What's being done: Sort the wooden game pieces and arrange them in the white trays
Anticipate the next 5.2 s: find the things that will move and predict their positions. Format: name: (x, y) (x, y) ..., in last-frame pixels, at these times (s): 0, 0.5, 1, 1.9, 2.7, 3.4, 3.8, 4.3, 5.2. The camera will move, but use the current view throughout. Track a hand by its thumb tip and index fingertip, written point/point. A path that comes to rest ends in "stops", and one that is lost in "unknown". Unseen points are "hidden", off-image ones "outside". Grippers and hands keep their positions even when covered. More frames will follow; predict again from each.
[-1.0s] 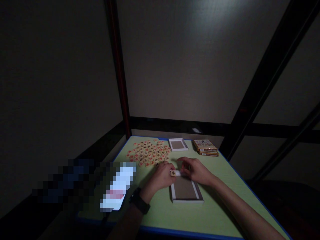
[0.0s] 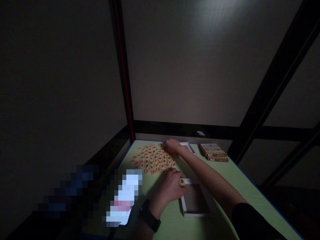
round wooden chess piece: hidden hidden hidden (191, 190) (186, 184) (185, 183) (188, 186) hidden hidden
round wooden chess piece: hidden hidden hidden (195, 179) hidden hidden (195, 189) (188, 182) (187, 182)
right hand: (166, 150)/(164, 149) (159, 147)/(155, 147) (157, 151)/(153, 146) (196, 183)/(189, 178) (188, 189)/(191, 186) (190, 186)/(191, 184) (194, 194)/(191, 187) (187, 186)/(186, 183) (185, 188)/(183, 179)

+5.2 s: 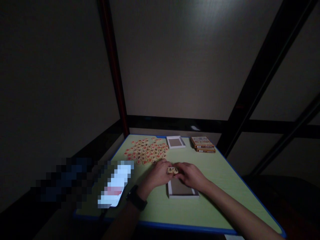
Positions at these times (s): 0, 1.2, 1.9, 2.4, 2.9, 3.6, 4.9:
round wooden chess piece: hidden hidden hidden hidden hidden (178, 157) (170, 176)
left hand: (172, 173)/(173, 173) (145, 141)/(148, 141) (147, 141)/(147, 141) (156, 143)/(155, 142) (158, 140)/(158, 139) (179, 160)/(178, 157) (169, 160)/(168, 160)
right hand: (174, 175)/(172, 168) (182, 157)/(181, 163) (181, 158)/(180, 164) (181, 158)/(179, 165) (182, 157)/(180, 162) (183, 162)/(179, 155) (170, 178)/(171, 180)

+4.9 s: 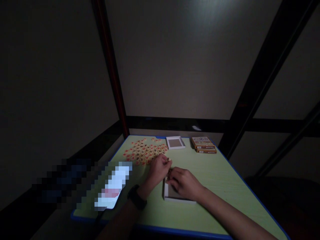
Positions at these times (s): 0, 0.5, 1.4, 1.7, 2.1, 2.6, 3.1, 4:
round wooden chess piece: (169, 160) (171, 161) (168, 171) (168, 171) (170, 177) stops
left hand: (168, 161)/(167, 161) (175, 168)/(172, 163) (166, 163)/(167, 168) (166, 163)/(167, 170) (167, 166)/(169, 170) (167, 168)/(171, 167) (166, 170)/(171, 169) (164, 163)/(168, 167)
right hand: (169, 180)/(170, 182) (175, 169)/(170, 164) (171, 181)/(165, 179) (172, 180)/(165, 179) (174, 181)/(168, 178) (178, 176)/(176, 174) (178, 179)/(175, 176) (177, 173)/(178, 173)

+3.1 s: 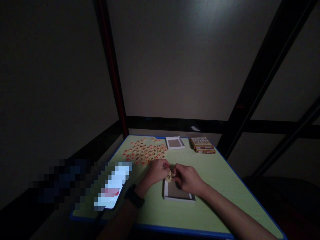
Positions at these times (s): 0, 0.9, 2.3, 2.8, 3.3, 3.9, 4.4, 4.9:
left hand: (166, 170)/(171, 169) (164, 163)/(168, 167) (154, 160)/(160, 157) (157, 165)/(162, 161) (157, 167)/(162, 162) (156, 166)/(162, 161) (154, 159)/(159, 157) (167, 152)/(169, 152)
right hand: (177, 179)/(174, 176) (177, 173)/(177, 173) (164, 149)/(161, 150) (150, 146)/(147, 146) (146, 144)/(142, 142) (157, 151)/(153, 153) (155, 151)/(152, 149) (170, 157)/(167, 150)

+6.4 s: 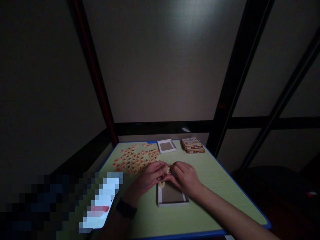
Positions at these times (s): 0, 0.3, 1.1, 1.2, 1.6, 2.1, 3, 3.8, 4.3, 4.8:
round wooden chess piece: (169, 171) (167, 169) (168, 186) (167, 184) (167, 184) (168, 183) hidden hidden hidden hidden
round wooden chess piece: hidden hidden (161, 163) (161, 163) (162, 164) (167, 169) (167, 182) stops
left hand: (167, 170)/(168, 169) (167, 169)/(167, 168) (159, 158)/(161, 161) (159, 158)/(162, 161) (161, 160)/(163, 162) (167, 165)/(167, 166) (162, 188)/(168, 173) (156, 177)/(162, 168) (147, 166)/(148, 165) (147, 167)/(148, 166)
right hand: (165, 177)/(171, 173) (166, 176)/(166, 167) (171, 190)/(170, 184) (171, 188)/(170, 184) (169, 187)/(171, 182) (167, 173)/(165, 167) (169, 188)/(167, 181) (168, 162)/(165, 162) (157, 158)/(155, 159) unknown

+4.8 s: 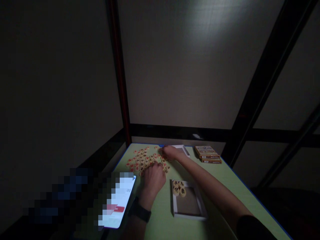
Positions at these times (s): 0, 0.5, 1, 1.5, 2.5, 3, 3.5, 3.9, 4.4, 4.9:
round wooden chess piece: hidden hidden (181, 169) (188, 169) (184, 179) (177, 201) (177, 201) hidden hidden hidden
round wooden chess piece: hidden hidden hidden (179, 169) hidden hidden (184, 193) (178, 199) stops
left hand: (160, 172)/(161, 170) (160, 167)/(162, 167) (180, 166)/(180, 169) (179, 168)/(180, 168) (184, 175)/(181, 180) (172, 165)/(172, 169) (175, 176)/(176, 177) (173, 176)/(174, 182) stops

